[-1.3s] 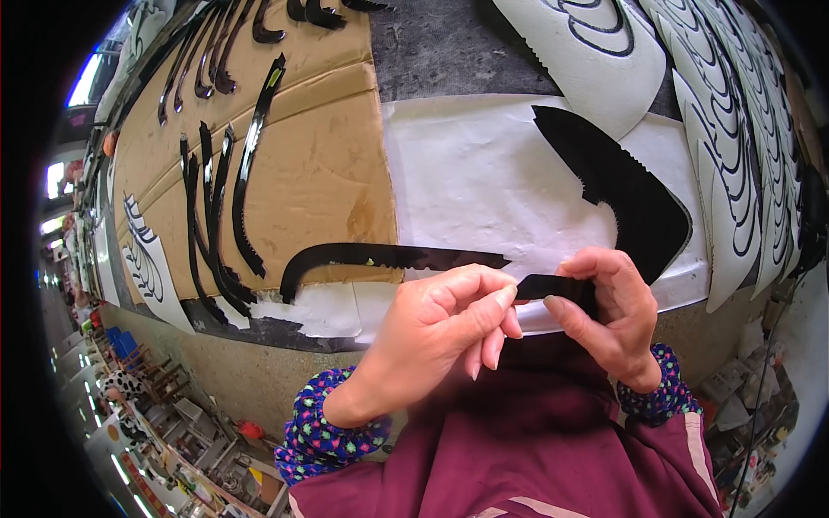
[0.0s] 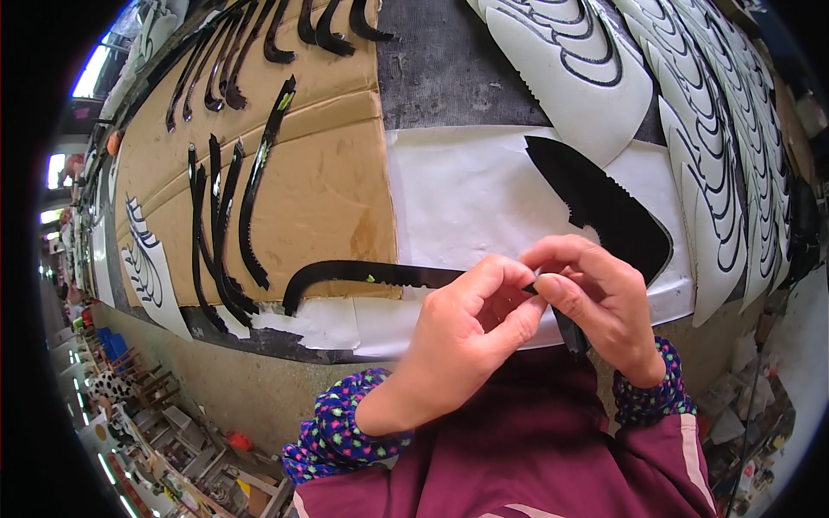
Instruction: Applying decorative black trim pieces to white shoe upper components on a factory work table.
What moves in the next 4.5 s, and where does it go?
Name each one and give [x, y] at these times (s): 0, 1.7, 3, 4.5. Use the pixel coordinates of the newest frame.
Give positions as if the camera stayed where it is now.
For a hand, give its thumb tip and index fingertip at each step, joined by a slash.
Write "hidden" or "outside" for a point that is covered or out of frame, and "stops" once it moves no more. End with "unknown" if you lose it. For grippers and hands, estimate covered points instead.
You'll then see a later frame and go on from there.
left hand: [536, 302]/[533, 284] [525, 302]/[526, 286] [503, 307]/[495, 289] [521, 312]/[520, 294]
right hand: [550, 278]/[541, 247] [535, 281]/[535, 261] [520, 309]/[538, 294] [547, 226]/[525, 267]

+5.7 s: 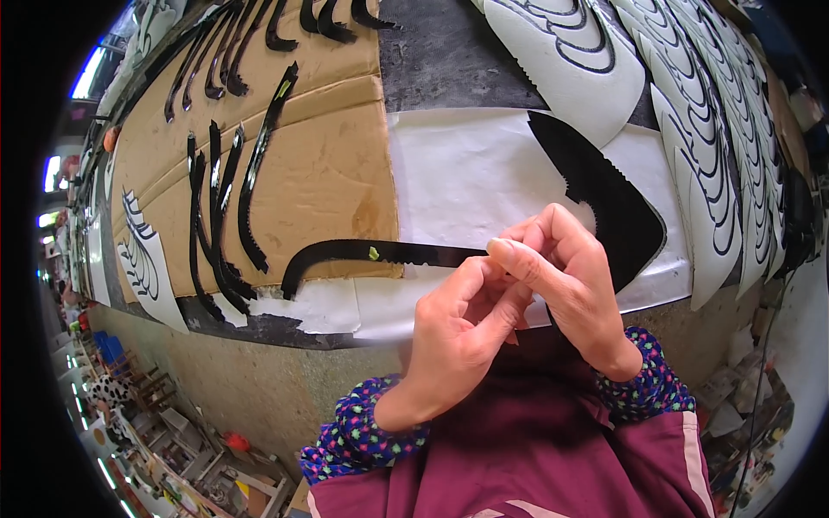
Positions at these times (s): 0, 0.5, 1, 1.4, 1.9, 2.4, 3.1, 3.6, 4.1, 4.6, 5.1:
large black glossy heel piece: [624, 220] [625, 217] [623, 221] [628, 205] [619, 197] [619, 193] stops
curved black trim strip: [387, 251] [387, 251] [387, 251] [378, 254] [377, 268] stops
left hand: [528, 289]/[522, 283] [509, 295]/[506, 275] [483, 299]/[473, 267] [454, 292]/[465, 271] [454, 293]/[465, 273] [452, 294]/[463, 275] [452, 293]/[465, 275] [453, 290]/[462, 275] [450, 296]/[465, 272] [450, 295]/[465, 273] [440, 306]/[464, 274]
right hand: [496, 247]/[526, 258] [552, 235]/[550, 234] [520, 297]/[534, 284] [544, 287]/[552, 269] [533, 299]/[533, 279] [542, 293]/[537, 276] [539, 291]/[535, 270] stops

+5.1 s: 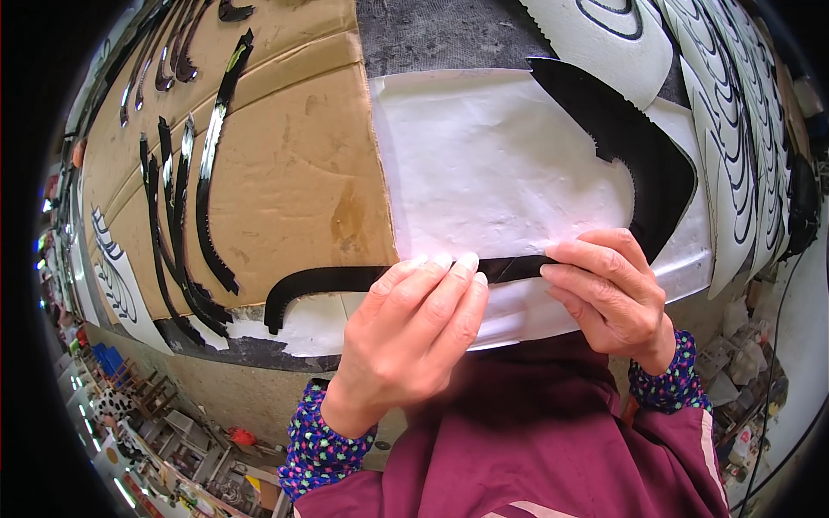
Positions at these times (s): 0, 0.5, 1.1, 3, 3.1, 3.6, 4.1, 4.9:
large black glossy heel piece: [657, 175] [656, 174] [653, 168] [613, 139] [611, 132] [638, 212] [279, 266] [85, 238]
curved black trim strip: [369, 278] [368, 278] [368, 261] [345, 217] [341, 216] [336, 266] hidden hidden
left hand: [448, 314]/[477, 276] [449, 310]/[500, 276] [443, 314]/[486, 269] [411, 289]/[438, 249] [417, 283]/[442, 239] [555, 387]/[556, 313] outside/[144, 483] unknown
right hand: [559, 286]/[557, 269] [561, 285]/[557, 269] [558, 282]/[554, 269] [604, 180]/[643, 131] [605, 177]/[652, 123] [707, 297]/[725, 245] unknown

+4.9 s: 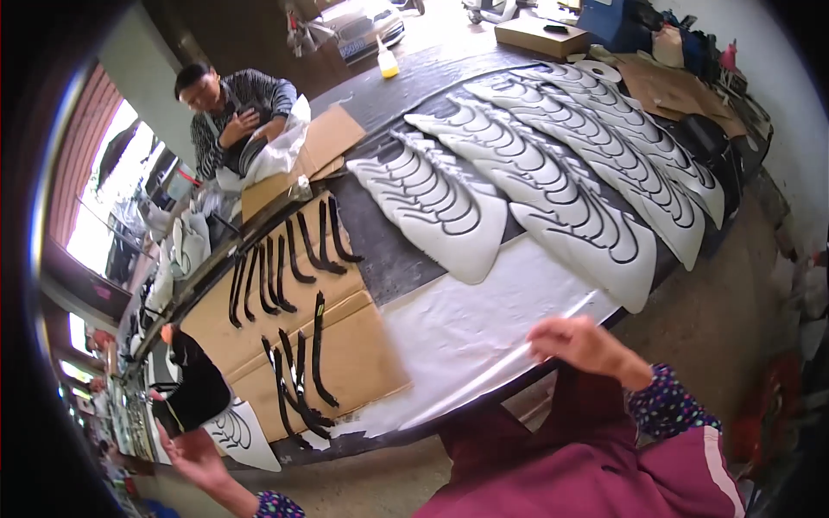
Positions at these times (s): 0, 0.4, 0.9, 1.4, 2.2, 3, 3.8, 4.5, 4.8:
large black glossy heel piece: [198, 388] [255, 378] [370, 411] [393, 334] [478, 338] [202, 328] stops
curved black trim strip: hidden hidden [323, 322] [322, 287] [379, 322] [181, 370] stops
stack of white shoe uppers: [427, 205] [427, 205] [427, 205] [427, 205] [427, 205] [427, 205] [434, 206] [420, 190] [425, 197]
left hand: [163, 437]/[151, 412] [213, 429]/[218, 375] [324, 386]/[346, 358] [279, 248]/[300, 220] [375, 333]/[364, 321] [235, 318]/[238, 315] [381, 194]/[368, 198] [394, 203]/[366, 170] [399, 213]/[369, 181]
right hand: [535, 344]/[528, 340] [718, 180]/[713, 176] [664, 191]/[660, 190] [509, 193]/[510, 199] [474, 230]/[452, 252] [498, 265]/[499, 263] [488, 288]/[482, 276] [495, 274]/[487, 256] [506, 262]/[499, 237]

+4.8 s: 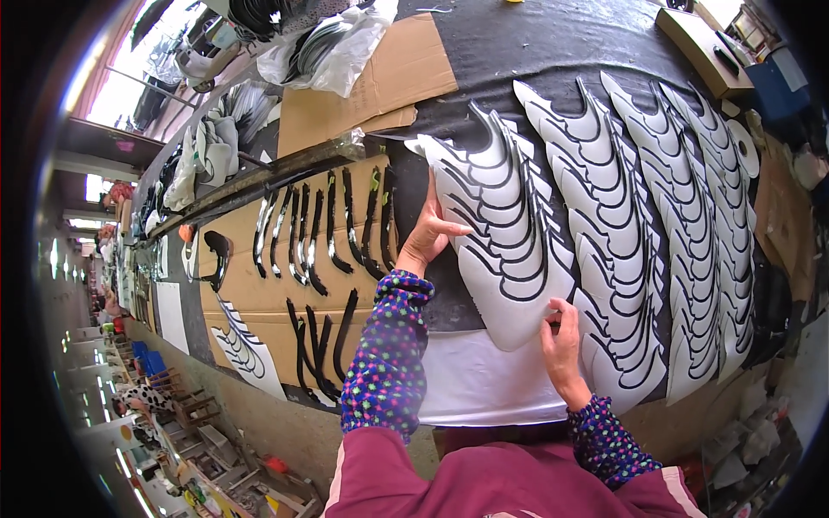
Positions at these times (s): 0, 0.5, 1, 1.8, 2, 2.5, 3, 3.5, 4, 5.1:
stack of white shoe uppers: [503, 227] [502, 231] [508, 230] [507, 225] [489, 232] [483, 225] [235, 362] [193, 432] [167, 382] [167, 269]
black bag with strap: [769, 306] [769, 306] [769, 306] [769, 306] [769, 306] [795, 315] [643, 351] [196, 302] [176, 349] [177, 319]
left hand: [468, 236]/[445, 160] [463, 250]/[453, 173] [464, 245]/[446, 176] [474, 214]/[450, 171] [462, 209]/[427, 175] [430, 196]/[398, 157] [199, 366]/[181, 339] [188, 435]/[178, 426] [163, 388]/[156, 380] [155, 271]/[156, 260]
right hand: [545, 323]/[552, 299] [545, 321]/[550, 298] [547, 324]/[554, 301] [792, 327]/[799, 327] [784, 313]/[789, 308] [806, 314]/[815, 300] unknown

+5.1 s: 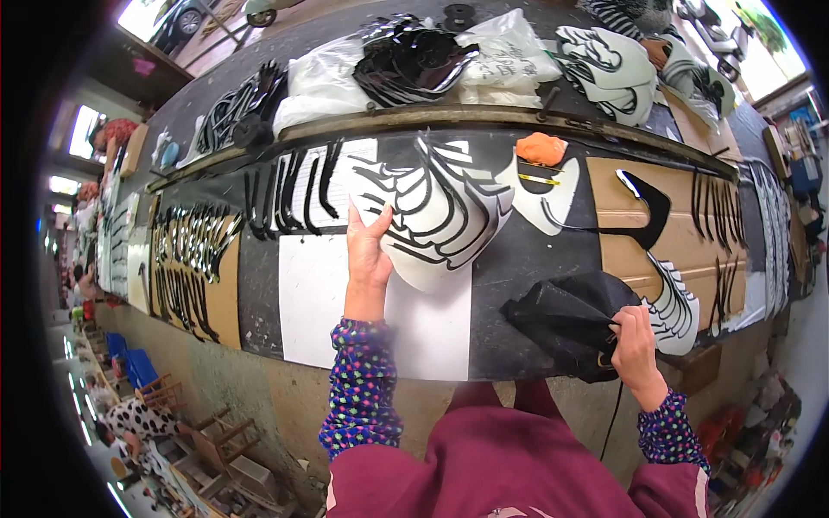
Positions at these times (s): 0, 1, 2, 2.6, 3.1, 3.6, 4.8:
black bag with strap: [579, 321] [533, 296] stops
wooden stool: [700, 369] [700, 369] [679, 373] [549, 412] [539, 408] [539, 408] hidden
bunch of black trim strips: [721, 291] [721, 291] [721, 291] [721, 291] [721, 291] [706, 290] [625, 283]
left hand: [389, 207]/[362, 183] [405, 237]/[383, 222] [630, 311]/[628, 288] [536, 309]/[552, 297] [628, 330]/[638, 329] [694, 317]/[690, 305] [626, 322]/[609, 304]
right hand: [616, 326]/[616, 318] [661, 369]/[658, 368] [660, 390]/[656, 385] [517, 433]/[517, 419] [611, 387]/[610, 383] [717, 294]/[724, 295] [615, 332]/[623, 307]

